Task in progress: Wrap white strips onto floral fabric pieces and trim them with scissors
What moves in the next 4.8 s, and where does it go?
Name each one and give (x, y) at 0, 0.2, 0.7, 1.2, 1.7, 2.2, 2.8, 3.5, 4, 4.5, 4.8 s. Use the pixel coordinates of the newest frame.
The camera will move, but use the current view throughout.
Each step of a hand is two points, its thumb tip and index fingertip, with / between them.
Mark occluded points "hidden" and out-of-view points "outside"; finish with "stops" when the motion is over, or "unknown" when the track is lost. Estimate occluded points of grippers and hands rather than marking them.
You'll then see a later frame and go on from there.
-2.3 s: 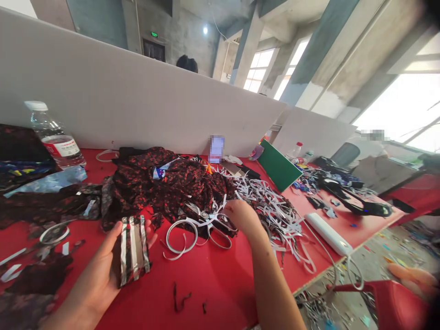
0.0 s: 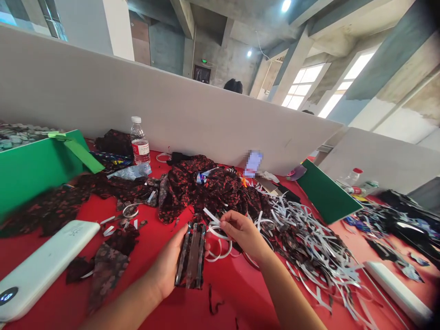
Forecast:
floral fabric-wrapped card: (192, 256) (194, 260) (194, 272) (194, 273) (194, 273) (194, 274) (194, 274) (205, 289) (192, 272) (189, 241) (193, 254)
coiled white tape strip: (223, 229) (219, 235) (217, 250) (218, 252) (219, 253) (218, 253) (216, 251) (215, 243) (215, 241) (228, 231) (225, 230)
left hand: (191, 226)/(205, 234) (192, 228)/(205, 237) (188, 228)/(211, 249) (188, 227)/(211, 251) (188, 226)/(211, 251) (196, 228)/(210, 249) (198, 230)/(206, 246) (209, 250)/(211, 253) (200, 245)/(201, 250) (185, 254)/(198, 250) (185, 241)/(191, 245)
right hand: (220, 223)/(221, 227) (219, 228)/(221, 234) (212, 236)/(214, 243) (213, 234)/(216, 243) (212, 235)/(214, 244) (211, 235)/(213, 245) (210, 239)/(214, 245) (208, 250)/(210, 250) (225, 247)/(217, 231) (228, 268)/(221, 274) (226, 267)/(221, 271)

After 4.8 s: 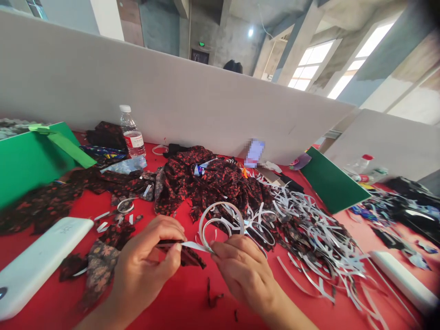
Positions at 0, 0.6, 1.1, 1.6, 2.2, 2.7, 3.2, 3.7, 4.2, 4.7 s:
floral fabric-wrapped card: (184, 254) (176, 239) (189, 251) (198, 227) (190, 225) (193, 227) (193, 228) (192, 228) (193, 229) (193, 239)
coiled white tape strip: (220, 226) (238, 203) (213, 230) (219, 223) (216, 222) (208, 236) (206, 236) (207, 236) (209, 237) (213, 229)
left hand: (176, 240)/(182, 245) (166, 210)/(166, 212) (184, 212)/(187, 214) (192, 223)/(209, 224) (182, 219)/(200, 221) (185, 221)/(198, 220) (196, 231)/(198, 222) (197, 231)/(195, 215) (194, 232)/(195, 222) (201, 239)/(200, 239)
right hand: (221, 265)/(215, 271) (240, 221)/(233, 223) (202, 243)/(197, 249) (211, 226)/(208, 234) (221, 218)/(219, 218) (210, 231)/(207, 235) (207, 229)/(204, 233) (206, 232)/(203, 236) (208, 235)/(202, 233) (209, 240)/(205, 240)

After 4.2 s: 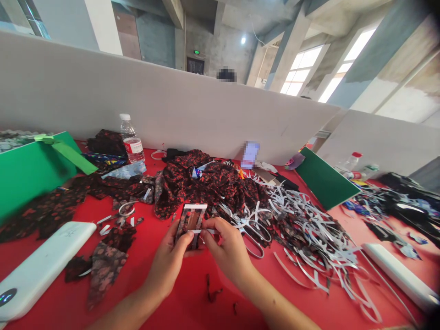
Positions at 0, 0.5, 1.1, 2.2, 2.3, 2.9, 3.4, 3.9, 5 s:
floral fabric-wrapped card: (192, 226) (192, 235) (193, 284) (181, 246) (180, 242) (181, 233) (170, 242) (191, 227) (200, 232)
coiled white tape strip: (206, 233) (210, 225) (214, 220) (213, 223) (213, 224) (215, 221) (233, 210) (257, 214) (257, 214)
left hand: (193, 229)/(193, 221) (199, 236)/(199, 235) (189, 267)/(204, 256) (201, 247)/(200, 247) (201, 246)/(199, 247) (197, 234)/(197, 236) (196, 242)/(192, 243) (196, 225)/(196, 223) (191, 219)/(197, 218)
right hand: (206, 232)/(201, 230) (207, 236)/(203, 236) (213, 253)/(215, 263) (214, 251)/(220, 254) (214, 249)/(219, 252) (209, 237)/(203, 237) (227, 216)/(224, 215) (205, 227)/(203, 231) (210, 230)/(213, 235)

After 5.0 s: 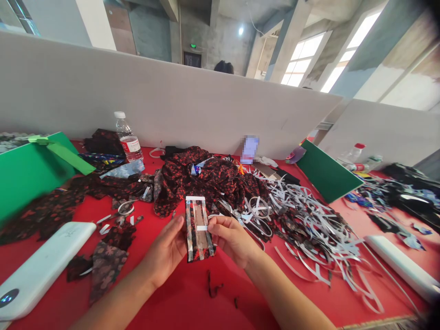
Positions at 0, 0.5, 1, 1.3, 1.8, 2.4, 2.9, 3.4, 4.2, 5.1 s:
floral fabric-wrapped card: (199, 229) (193, 241) (188, 241) (185, 230) (186, 219) (185, 256) (174, 226) (181, 234) stops
coiled white tape strip: (216, 225) (216, 225) (216, 225) (216, 225) (216, 225) (219, 231) (217, 211) (231, 204) (214, 216) (234, 203)
left hand: (188, 216)/(195, 215) (183, 219)/(195, 217) (183, 216)/(194, 210) (177, 211)/(190, 205) (171, 216)/(176, 194) (195, 232)/(207, 233) (170, 210)/(184, 202) (178, 216)/(193, 211) stops
right hand: (208, 227)/(211, 232) (202, 237)/(204, 241) (196, 240)/(198, 244) (204, 229)/(199, 237) (212, 223)/(212, 223) (216, 219)/(210, 226) (225, 207)/(221, 207) (245, 193)/(246, 196) (228, 205)/(223, 196) (243, 195)/(243, 189)

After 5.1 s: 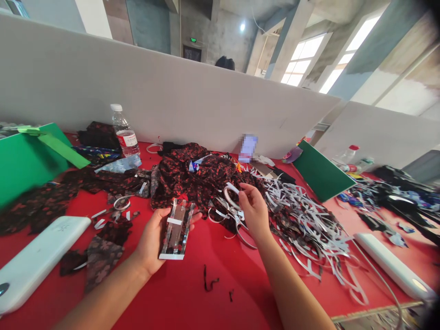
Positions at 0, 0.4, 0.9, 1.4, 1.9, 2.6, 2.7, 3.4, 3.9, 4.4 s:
floral fabric-wrapped card: (177, 229) (179, 232) (184, 233) (190, 244) (193, 241) (193, 238) (193, 237) (188, 240) (192, 247) (195, 244)
coiled white tape strip: (232, 200) (217, 203) (212, 222) (210, 225) (209, 224) (212, 222) (212, 222) (218, 229) (220, 230) (219, 223)
left hand: (175, 211)/(189, 205) (178, 213)/(190, 206) (181, 215)/(187, 205) (191, 229)/(194, 219) (194, 233)/(197, 224) (190, 230)/(197, 223) (190, 231)/(197, 224) (188, 219)/(188, 223) (199, 225)/(199, 228) (201, 228)/(201, 228)
right hand: (241, 192)/(240, 186) (228, 200)/(222, 191) (214, 211)/(214, 216) (207, 220)/(207, 226) (206, 220)/(206, 228) (199, 225)/(206, 230) (199, 225)/(206, 231) (211, 221)/(211, 224) (208, 225)/(212, 230) (206, 226)/(212, 231)

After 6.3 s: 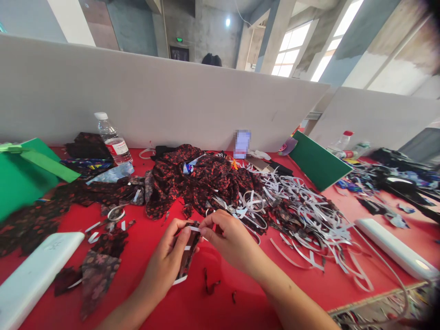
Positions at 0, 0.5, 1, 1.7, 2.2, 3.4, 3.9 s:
floral fabric-wrapped card: (188, 251) (186, 252) (186, 253) (185, 261) (189, 261) (189, 254) (190, 241)
coiled white tape strip: (205, 229) (204, 229) (210, 238) (212, 241) (209, 238) (215, 248) (217, 251)
left hand: (190, 228)/(191, 231) (185, 229)/(187, 228) (183, 228)/(187, 229) (184, 226)/(189, 226) (181, 223)/(199, 230) (195, 235)/(198, 231) (193, 237)/(197, 234)
right hand: (203, 230)/(201, 234) (208, 234)/(200, 226) (207, 231)/(210, 235) (209, 233)/(203, 230) (210, 237)/(208, 241) (208, 236)/(209, 244) (208, 235)/(211, 245)

